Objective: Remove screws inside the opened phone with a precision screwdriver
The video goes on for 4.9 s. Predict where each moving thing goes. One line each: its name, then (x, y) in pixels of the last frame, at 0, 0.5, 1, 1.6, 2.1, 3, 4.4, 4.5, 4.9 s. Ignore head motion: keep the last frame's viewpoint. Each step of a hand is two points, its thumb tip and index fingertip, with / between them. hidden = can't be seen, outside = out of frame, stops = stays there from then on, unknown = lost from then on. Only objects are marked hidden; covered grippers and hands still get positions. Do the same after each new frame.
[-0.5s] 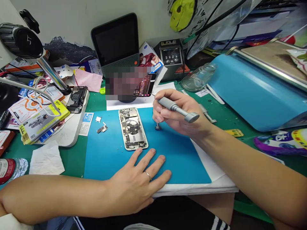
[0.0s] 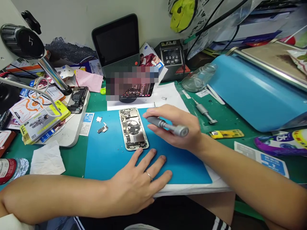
gray precision screwdriver: (163, 125) (150, 137) (143, 145) (145, 139) (159, 115) stops
left hand: (156, 199)/(170, 172) (156, 198)/(170, 172) (155, 198)/(170, 172) (161, 201)/(170, 173) (141, 139)/(137, 138) (136, 133)/(134, 128) (136, 131)/(134, 132) stops
right hand: (148, 126)/(146, 112) (142, 145)/(146, 139) (136, 156)/(146, 154) (137, 145)/(147, 146) (148, 119)/(160, 108) (149, 114)/(159, 102) (147, 116)/(155, 104) stops

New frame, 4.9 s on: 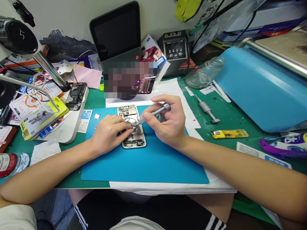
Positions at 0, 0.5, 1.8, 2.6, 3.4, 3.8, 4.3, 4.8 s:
gray precision screwdriver: (153, 114) (154, 114) (154, 114) (151, 116) (153, 114) (147, 130) (140, 138) (140, 138)
left hand: (133, 129)/(131, 130) (133, 130)/(132, 129) (132, 129)/(132, 129) (133, 129)/(133, 127) (138, 207)/(163, 186) (137, 200)/(163, 186) stops
right hand: (143, 115)/(151, 102) (144, 115)/(152, 101) (143, 116)/(152, 103) (140, 119)/(148, 103) (143, 118)/(156, 105) (138, 132)/(141, 127) (131, 143)/(132, 139) (131, 143)/(131, 139)

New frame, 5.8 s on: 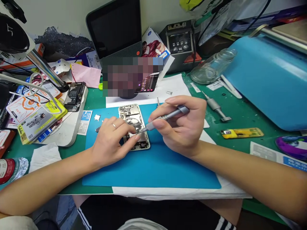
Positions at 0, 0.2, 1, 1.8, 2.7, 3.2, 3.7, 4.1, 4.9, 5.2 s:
right hand: (152, 122)/(168, 105) (152, 123)/(167, 105) (152, 121)/(166, 104) (153, 120)/(165, 105) (153, 120)/(169, 100) (151, 120)/(165, 100) (156, 119)/(165, 97) (153, 120)/(172, 95) (153, 119)/(169, 96) (152, 119)/(168, 97)

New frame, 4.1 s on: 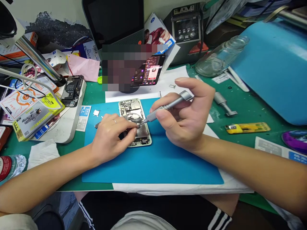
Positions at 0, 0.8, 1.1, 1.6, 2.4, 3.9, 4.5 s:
gray precision screwdriver: (166, 107) (166, 107) (166, 108) (165, 108) (166, 108) (159, 119) (146, 134)
left hand: (135, 129)/(136, 130) (135, 129)/(136, 130) (135, 129)/(136, 130) (136, 128)/(137, 131) (136, 128)/(136, 131) (130, 126)/(135, 118) (133, 133)/(138, 119)
right hand: (156, 114)/(180, 85) (156, 114)/(176, 86) (155, 113)/(175, 87) (154, 114)/(173, 88) (153, 115)/(175, 88) (149, 126)/(166, 98) (139, 142)/(139, 127)

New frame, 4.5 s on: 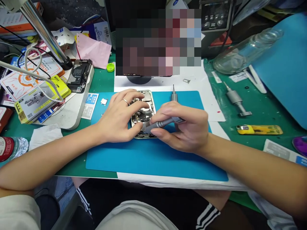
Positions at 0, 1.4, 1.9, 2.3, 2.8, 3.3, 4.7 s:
gray precision screwdriver: (161, 123) (153, 132) (149, 134) (150, 133) (152, 130) (147, 133) (147, 131)
left hand: (142, 123)/(148, 110) (145, 127)/(149, 114) (143, 127)/(149, 115) (143, 127)/(149, 116) (141, 125)/(147, 115) (142, 120)/(143, 117) (143, 122)/(145, 117)
right hand: (150, 132)/(157, 113) (152, 138)/(159, 124) (152, 140)/(153, 127) (153, 143)/(149, 133) (149, 138)/(154, 120) (150, 146)/(142, 129) (151, 137)/(143, 131)

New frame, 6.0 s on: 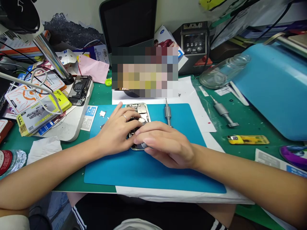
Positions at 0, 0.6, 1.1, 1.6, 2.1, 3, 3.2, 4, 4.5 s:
gray precision screwdriver: (143, 145) (144, 144) (144, 145) (144, 143) (143, 145) (144, 145) (145, 146) (153, 143) (156, 114)
left hand: (140, 134)/(142, 131) (140, 134)/(142, 131) (139, 134)/(142, 131) (140, 133)/(142, 131) (136, 126)/(145, 124) (139, 129)/(145, 128) (139, 130)/(144, 129) (138, 128)/(144, 127) (138, 125)/(138, 125)
right hand: (147, 150)/(141, 142) (150, 153)/(141, 143) (149, 151)/(142, 142) (149, 147)/(140, 140) (146, 149)/(138, 146) (147, 154)/(140, 145) (143, 151)/(140, 144) (148, 148)/(162, 134) (161, 114)/(152, 116)

